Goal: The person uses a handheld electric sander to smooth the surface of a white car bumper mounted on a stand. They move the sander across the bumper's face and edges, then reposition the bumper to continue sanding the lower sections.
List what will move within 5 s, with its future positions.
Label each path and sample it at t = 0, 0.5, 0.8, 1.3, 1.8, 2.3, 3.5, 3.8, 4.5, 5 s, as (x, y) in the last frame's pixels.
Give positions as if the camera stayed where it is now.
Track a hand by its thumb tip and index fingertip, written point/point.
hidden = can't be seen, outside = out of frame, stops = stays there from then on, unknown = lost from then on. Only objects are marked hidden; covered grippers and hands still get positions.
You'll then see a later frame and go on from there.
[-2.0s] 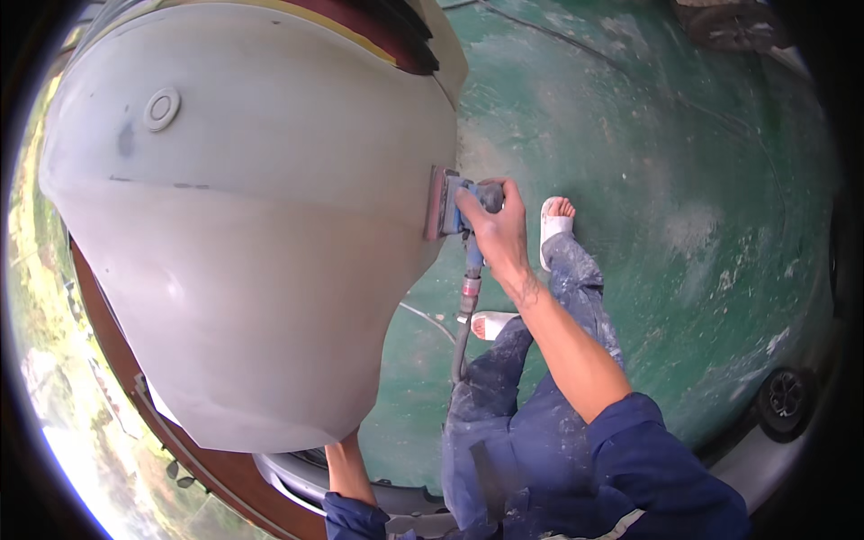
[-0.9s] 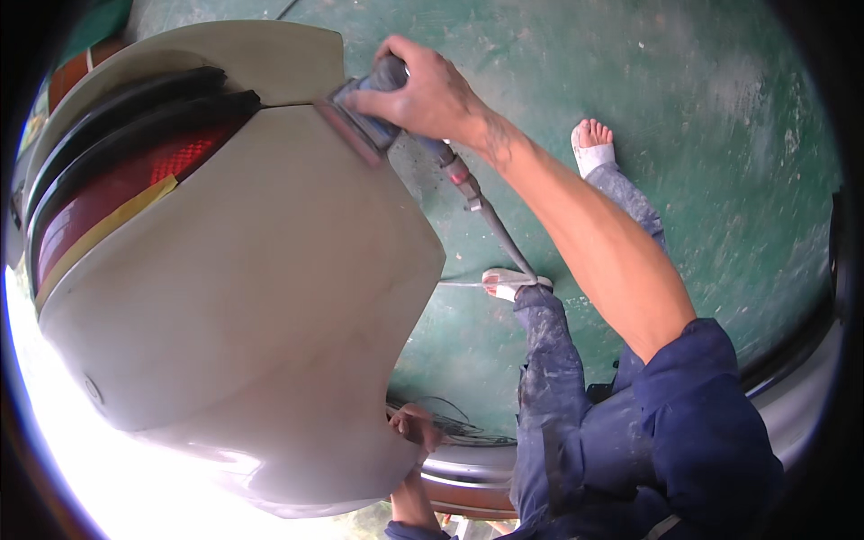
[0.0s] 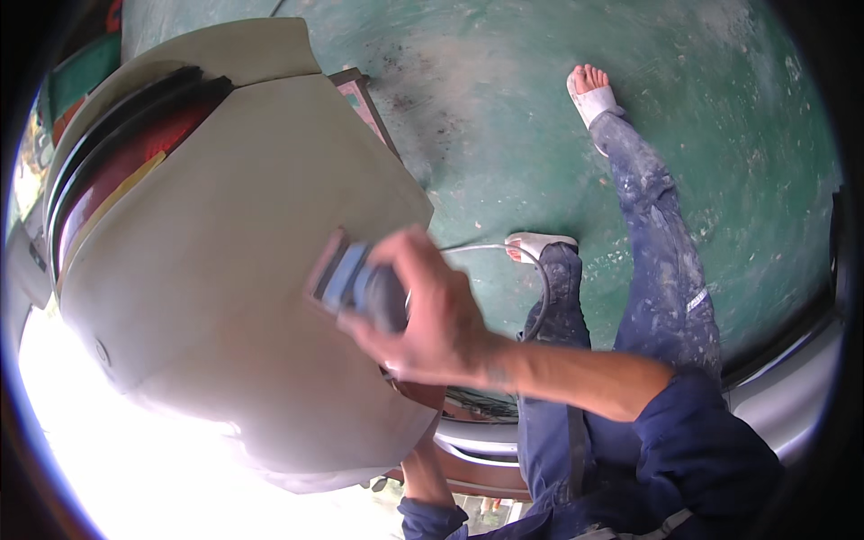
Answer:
blue and black handheld sander: (359, 283) (414, 201) (418, 262) (435, 250) (413, 395) (372, 323) (215, 445) (336, 397) (279, 458) (187, 463)
long grey air hose: (544, 290) (532, 331) (566, 295) (562, 297) (562, 327) (529, 288) hidden hidden hidden outside
left hand: (389, 380)/(417, 345) (397, 386)/(437, 340) (397, 380)/(425, 333) (408, 379)/(433, 335) (400, 373)/(432, 336) (421, 369)/(454, 337) (404, 382)/(423, 344) (407, 379)/(423, 344) stops
right hand: (350, 315)/(374, 262) (404, 209)/(436, 175) (409, 284)/(435, 237) (425, 266)/(451, 227) (422, 422)/(416, 391) (394, 343)/(364, 324) (265, 446)/(199, 461) (370, 394)/(317, 418) (322, 451)/(259, 482) (211, 457)/(171, 475)

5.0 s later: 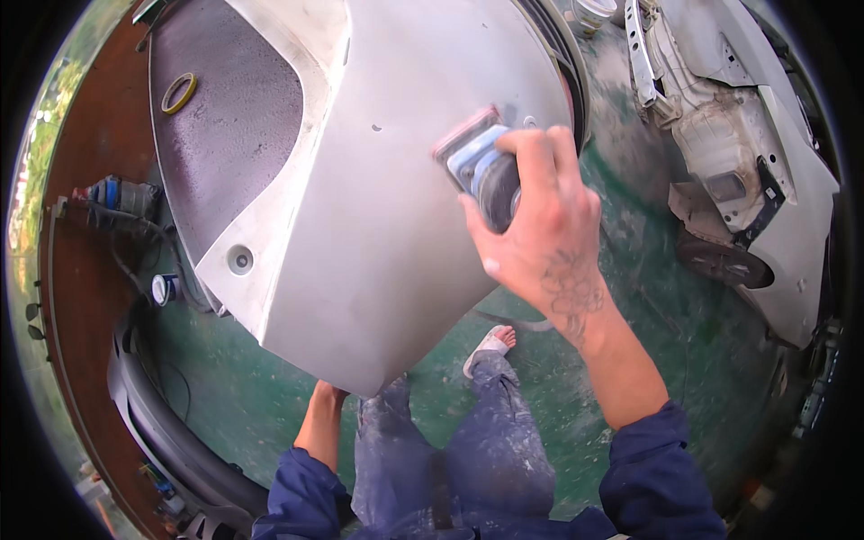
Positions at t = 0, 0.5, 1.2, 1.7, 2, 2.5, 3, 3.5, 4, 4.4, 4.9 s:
blue and black handheld sander: (483, 167) (462, 262) (470, 215) (417, 325) (431, 361) (444, 307) (385, 389) (354, 235) (406, 384) (414, 333) (408, 359)
long grey air hose: (520, 324) (466, 384) (454, 379) (416, 415) hidden hidden hidden hidden (440, 359) (459, 374) (484, 392)
left hand: (350, 332)/(368, 325) (376, 342)/(398, 338) (386, 349)/(406, 345) (387, 353)/(407, 346) (384, 352)/(404, 343) (365, 350)/(387, 343) (379, 357)/(397, 354) (363, 353)/(388, 349) (359, 339)/(386, 333) (349, 335)/(373, 326) (361, 346)/(364, 322)
right hand: (474, 200)/(509, 151) (447, 287)/(481, 249) (454, 241)/(490, 199) (411, 354)/(437, 309) (420, 380)/(449, 350) (427, 330)/(463, 298) (368, 408)/(389, 388) (355, 272)/(374, 211) (388, 401)/(423, 386) (393, 360)/(434, 337) (390, 381)/(427, 368)

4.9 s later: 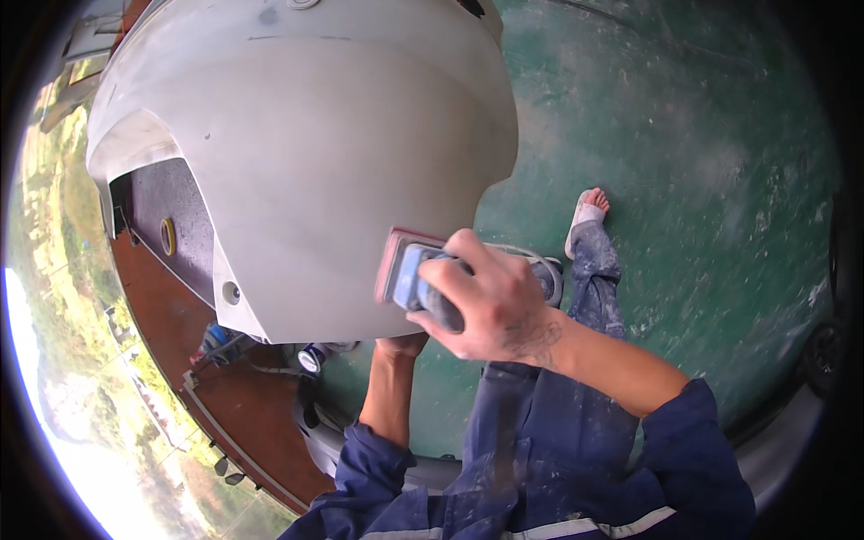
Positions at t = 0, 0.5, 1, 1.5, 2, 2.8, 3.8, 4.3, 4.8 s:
blue and black handheld sander: (419, 278) (456, 315) (461, 270) (447, 290) (446, 323) (463, 277) (443, 105) (324, 115) (454, 139)
long grey air hose: (537, 259) (539, 276) (542, 265) (539, 283) (546, 291) (514, 367) hidden hidden (484, 273)
left hand: (403, 292)/(400, 269) (390, 299)/(414, 277) (368, 285)/(407, 252) (378, 286)/(409, 259) (370, 299)/(404, 275) (373, 283)/(409, 254) (382, 293)/(409, 276) (399, 284)/(427, 264) (429, 268)/(441, 256)
right hand: (426, 311)/(437, 276) (449, 342)/(475, 307) (449, 294)/(479, 257) (438, 313)/(473, 277) (436, 355)/(466, 314) (456, 291)/(490, 261) (439, 154)/(466, 106) (353, 157)/(329, 92) (449, 168)/(463, 116)

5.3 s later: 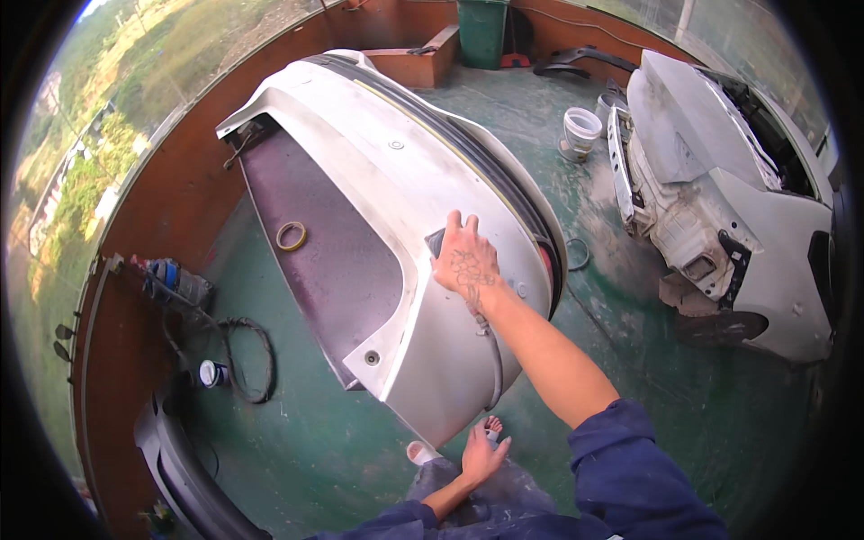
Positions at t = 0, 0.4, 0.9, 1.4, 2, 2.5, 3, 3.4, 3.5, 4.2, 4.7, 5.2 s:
blue and black handheld sander: (443, 248) (488, 253) (456, 187) (433, 159) (462, 168) (431, 160) (457, 173) (376, 112) (356, 102) (353, 104) (320, 81) (287, 81)
long grey air hose: (497, 371) (533, 372) (521, 353) (412, 337) (338, 301) (321, 272) (269, 224) (244, 181) (242, 172) (251, 183) (222, 150) (209, 136)
left hand: (511, 441)/(484, 420) (528, 417)/(520, 416) (478, 460)/(462, 459) (356, 432)/(351, 431) (246, 353)/(251, 358) (251, 302)/(249, 301) (199, 214)/(201, 220) (191, 197)/(191, 204) (192, 195)/(193, 203) (214, 210)/(216, 218) (197, 172)/(197, 179) (207, 131)/(208, 138)
right hand: (438, 262)/(457, 227) (470, 255)/(491, 221) (442, 189)/(456, 160) (411, 148)/(441, 135) (440, 152)/(470, 152) (417, 145)/(447, 150) (446, 152)/(475, 162) (366, 99)/(391, 102) (349, 87)/(374, 87) (347, 91)/(375, 89) (316, 75)/(336, 65) (281, 87)/(293, 77)

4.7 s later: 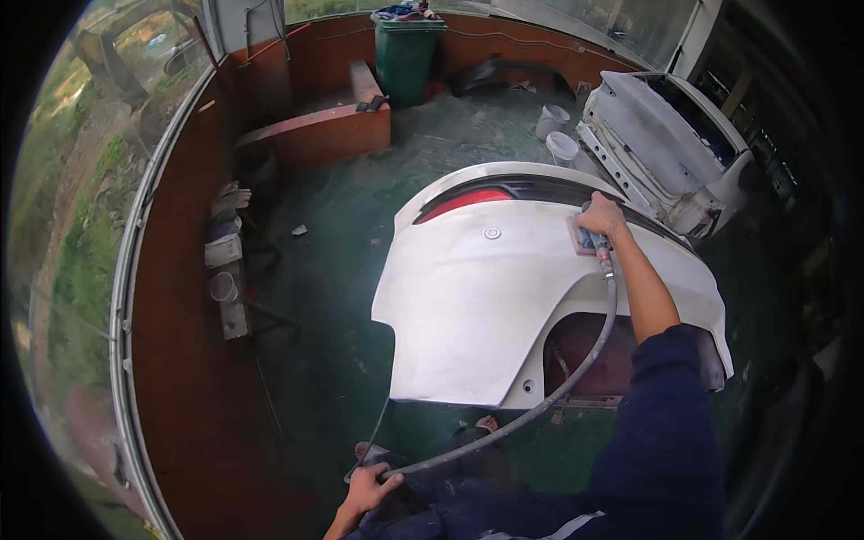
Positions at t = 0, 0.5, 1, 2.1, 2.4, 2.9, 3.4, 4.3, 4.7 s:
blue and black handheld sander: (589, 232) (450, 228) (550, 234) (416, 274) (465, 184) (466, 185) (501, 179) (474, 176) (489, 172)
long grey air hose: (535, 412) (415, 422) (388, 349) (396, 131) (427, 132) (488, 149) (538, 171) (545, 188) (553, 195)
left hand: (405, 477)/(388, 481) (289, 401)/(273, 402) (303, 299)/(292, 294) (392, 91)/(388, 78) (435, 108)/(435, 99) (511, 128)/(507, 122) (561, 163)/(557, 158) (586, 207)/(586, 191) (591, 217)/(592, 211)
right hand: (580, 223)/(595, 204) (450, 244)/(456, 217) (543, 233)/(569, 221) (419, 267)/(413, 284) (457, 181)/(466, 190) (470, 184)/(456, 182) (511, 181)/(491, 173) (483, 177)/(462, 172) (494, 173)/(474, 167)

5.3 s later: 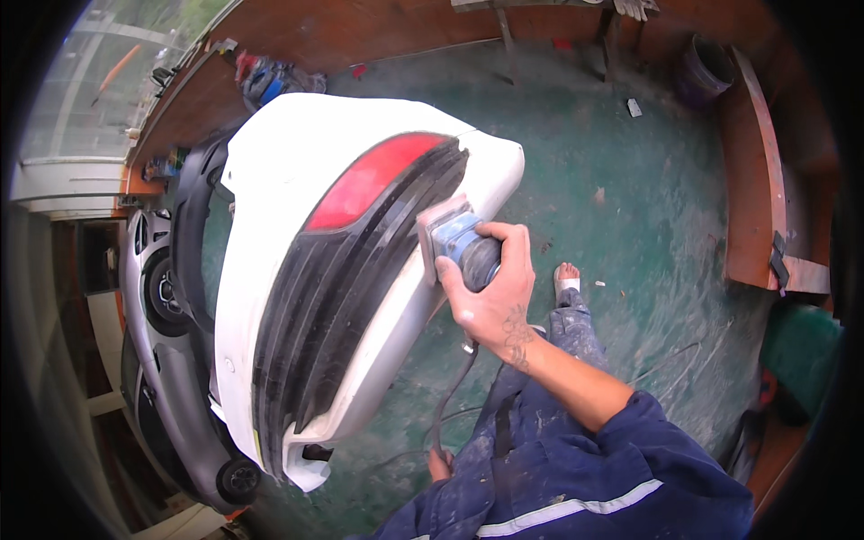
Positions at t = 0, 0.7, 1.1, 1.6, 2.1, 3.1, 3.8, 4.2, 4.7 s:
blue and black handheld sander: (459, 244) (466, 247) (459, 252) (430, 296) (462, 228) (459, 233) (453, 250) (467, 225) (465, 223)
long grey air hose: (443, 402) (451, 403) (453, 404) (448, 409) (452, 394) (447, 389) (444, 395) (450, 388) (448, 385)
right hand: (445, 263)/(482, 228) (452, 272)/(483, 239) (447, 281)/(477, 245) (424, 329)/(449, 289) (449, 250)/(484, 216) (444, 254)/(481, 221) (437, 273)/(474, 238) (448, 244)/(488, 214) (447, 240)/(487, 210)

